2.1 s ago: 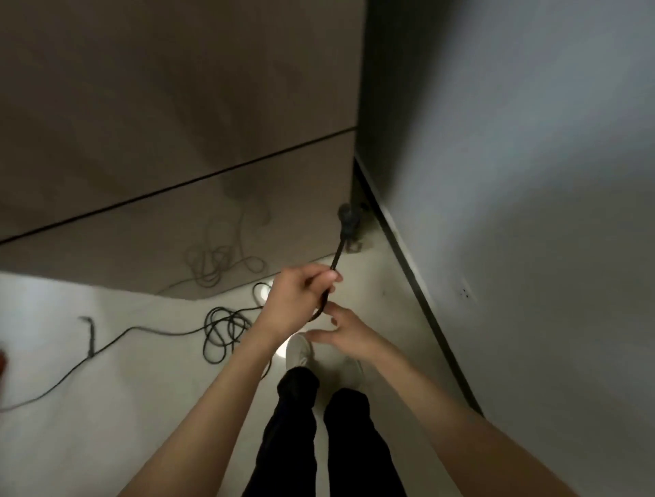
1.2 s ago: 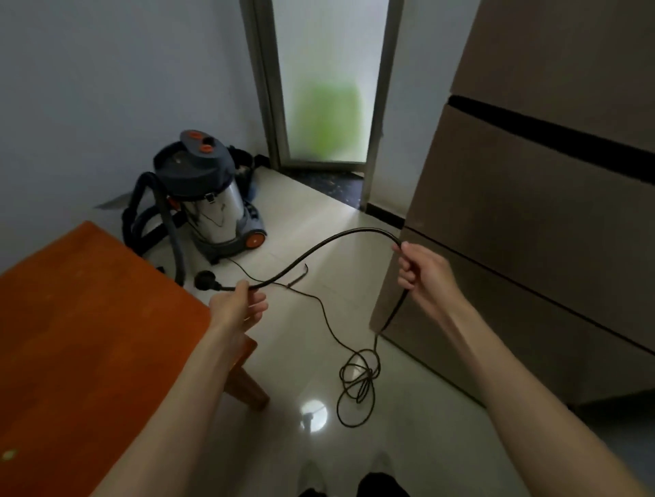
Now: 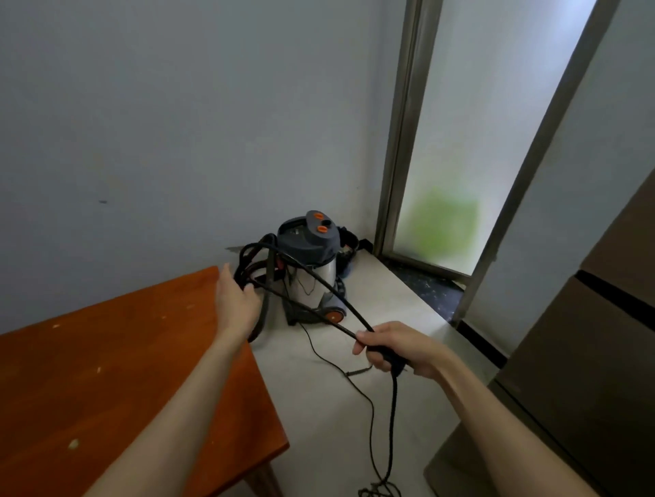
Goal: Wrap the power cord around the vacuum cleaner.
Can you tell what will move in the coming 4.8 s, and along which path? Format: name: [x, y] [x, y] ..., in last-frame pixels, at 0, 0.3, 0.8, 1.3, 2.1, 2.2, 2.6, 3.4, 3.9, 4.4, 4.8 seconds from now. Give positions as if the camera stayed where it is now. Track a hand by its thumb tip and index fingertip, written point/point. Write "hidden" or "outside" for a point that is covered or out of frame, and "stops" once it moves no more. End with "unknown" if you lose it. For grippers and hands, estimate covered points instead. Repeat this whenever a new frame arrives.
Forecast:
black power cord: [327, 307] [352, 317] [346, 324] [314, 318] [249, 307] [235, 310] [283, 312] [313, 254] [331, 212] [324, 213] [306, 181]
left hand: [250, 281]/[232, 263] [323, 319]/[322, 321] [333, 336]/[350, 354] [305, 250]/[314, 269] [214, 216]/[225, 229] [225, 242]/[237, 257] [274, 281]/[291, 292] [312, 208]/[326, 216] [318, 167]/[332, 167] [313, 176]/[326, 178] [292, 125]/[300, 126]
right hand: [353, 334]/[353, 353] [342, 299]/[340, 317] [367, 246]/[371, 226] [355, 307]/[354, 315] [348, 368]/[358, 375] [347, 340]/[353, 342] [327, 233]/[339, 215] [336, 218]/[334, 227] [339, 237]/[341, 245] [333, 194]/[336, 204] [357, 243]/[366, 249]

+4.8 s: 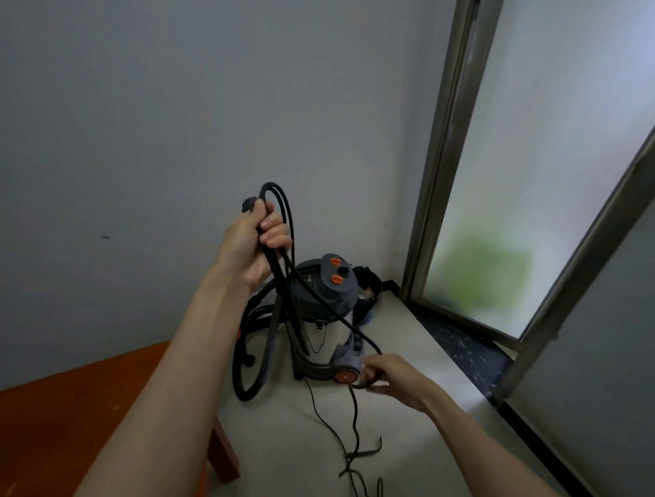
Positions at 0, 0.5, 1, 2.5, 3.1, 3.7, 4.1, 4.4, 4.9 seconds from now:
black power cord: [283, 277] [274, 280] [338, 332] [302, 323] [268, 304] [328, 360] [314, 339] [299, 313] [261, 299]
left hand: [265, 200]/[272, 207] [256, 204]/[262, 209] [326, 303]/[339, 313] [280, 248]/[292, 250] [271, 239]/[282, 247] [322, 352]/[330, 366] [315, 294]/[324, 306] [297, 246]/[307, 256] [266, 230]/[275, 244]
right hand: [359, 358]/[369, 376] [393, 374]/[402, 384] [375, 280]/[381, 265] [318, 374]/[333, 359] [383, 413]/[390, 427] [376, 269]/[375, 256] [334, 373]/[333, 367] [325, 399]/[333, 406] [389, 383]/[396, 403]

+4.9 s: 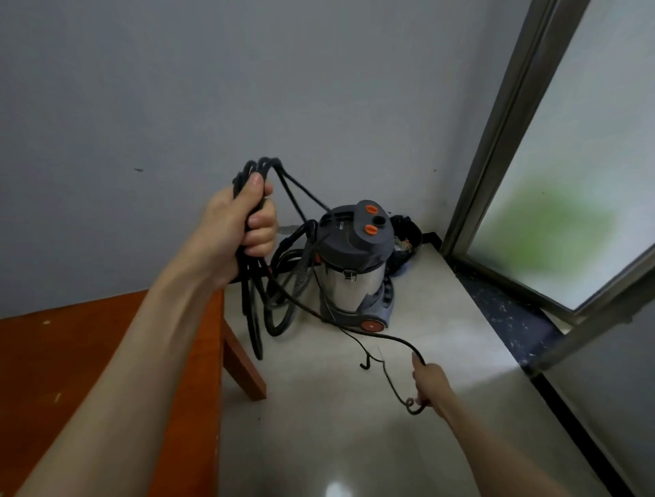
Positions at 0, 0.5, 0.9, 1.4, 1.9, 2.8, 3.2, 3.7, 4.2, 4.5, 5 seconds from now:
black power cord: [266, 256] [308, 245] [323, 222] [315, 159] [298, 151] [285, 197] [284, 187] [282, 183] [264, 195] [254, 227] [268, 202]
left hand: [261, 173]/[271, 193] [313, 228]/[322, 231] [321, 205]/[325, 216] [322, 134]/[325, 143] [299, 82]/[303, 90] [284, 189]/[292, 192] [284, 183]/[284, 186] [278, 177]/[281, 179] [260, 188]/[262, 193] [253, 197]/[257, 200] [268, 188]/[271, 188]
right hand: [411, 356]/[416, 380] [370, 270]/[360, 269] [367, 165]/[350, 155] [353, 220]/[350, 228] [357, 273]/[359, 272] [310, 183]/[305, 184] [318, 205]/[316, 207] [302, 250]/[303, 243] [307, 260]/[308, 259] [306, 256]/[306, 260] [301, 225]/[304, 225]

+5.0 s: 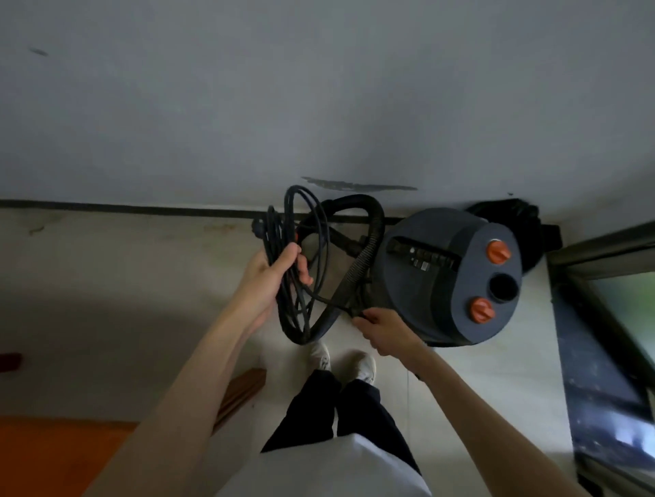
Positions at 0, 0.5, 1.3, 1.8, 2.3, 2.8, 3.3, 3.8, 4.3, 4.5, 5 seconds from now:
black power cord: [292, 266] [350, 260] [369, 266] [377, 278] [387, 271] [394, 271] [382, 275] [380, 287] [394, 282] [394, 280] [399, 274]
left hand: [296, 245]/[304, 256] [358, 241]/[362, 270] [396, 253]/[400, 276] [395, 259]/[409, 304] [382, 245]/[399, 286] [396, 243]/[389, 266] [397, 262]/[407, 266] [383, 262]/[396, 273] [411, 286]/[407, 298] [413, 282]/[405, 300] [414, 262]/[411, 251]
right hand: [354, 318]/[359, 330] [389, 303]/[394, 328] [406, 173]/[392, 187] [429, 211]/[371, 242] [408, 202]/[407, 211] [426, 206]/[428, 216] [429, 227]/[395, 266] [420, 275]/[414, 278] [411, 230]/[407, 241] [403, 220]/[407, 237] [405, 207]/[397, 222]

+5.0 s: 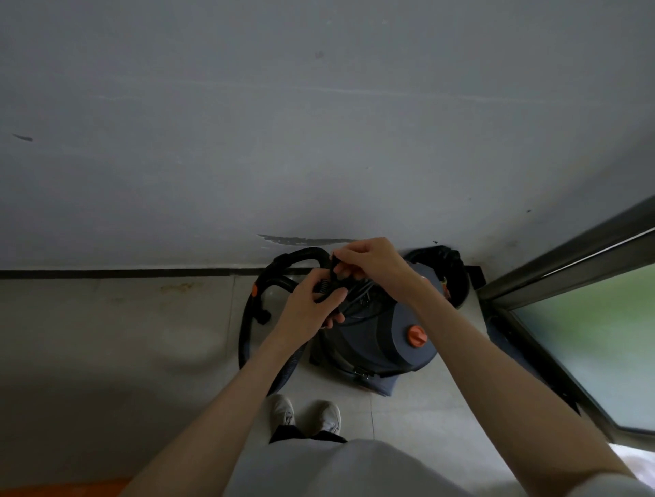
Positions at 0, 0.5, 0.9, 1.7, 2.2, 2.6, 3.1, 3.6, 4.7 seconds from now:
black power cord: [336, 299] [337, 310] [336, 286] [334, 295] [333, 286] [333, 288] [331, 304] [330, 296] [337, 291]
left hand: [345, 289]/[343, 282] [344, 297]/[345, 301] [334, 293]/[338, 289] [324, 300]/[316, 300] [332, 305]/[337, 296] [296, 341]/[329, 332] [342, 298]/[345, 313] [325, 268]/[334, 266] [344, 295]/[336, 299]
right hand: [335, 250]/[330, 260] [354, 254]/[330, 269] [360, 253]/[364, 257] [373, 272]/[375, 275] [374, 273]/[385, 271] [376, 263]/[385, 263] [359, 253]/[362, 257] [371, 249]/[374, 252] [368, 252]/[369, 255]

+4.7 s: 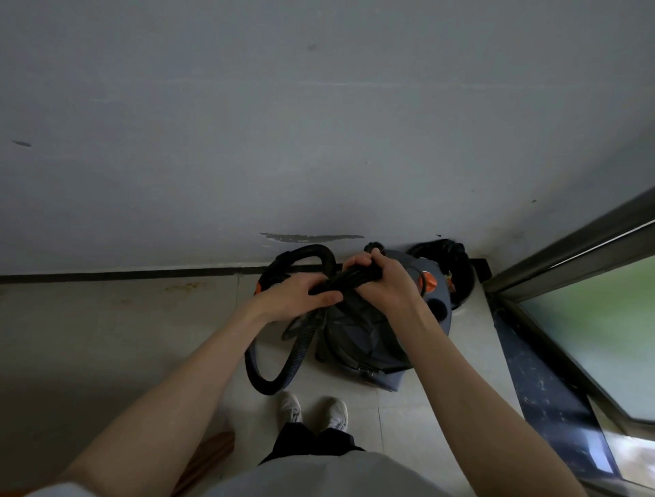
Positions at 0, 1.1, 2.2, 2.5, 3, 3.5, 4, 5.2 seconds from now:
black power cord: [336, 289] [332, 298] [314, 284] [315, 276] [320, 282] [339, 313] [352, 322] [373, 323]
left hand: [343, 293]/[336, 297] [349, 306]/[340, 288] [309, 309]/[317, 294] [315, 279]/[305, 291] [321, 286]/[309, 271] [323, 314]/[320, 301] [341, 310]/[341, 317] [370, 314]/[369, 312]
right hand: [367, 249]/[368, 252] [337, 276]/[328, 279] [316, 261]/[318, 273] [313, 255]/[309, 264] [322, 265]/[325, 275] [350, 301]/[339, 304] [364, 315]/[354, 313] [379, 302]/[377, 310]

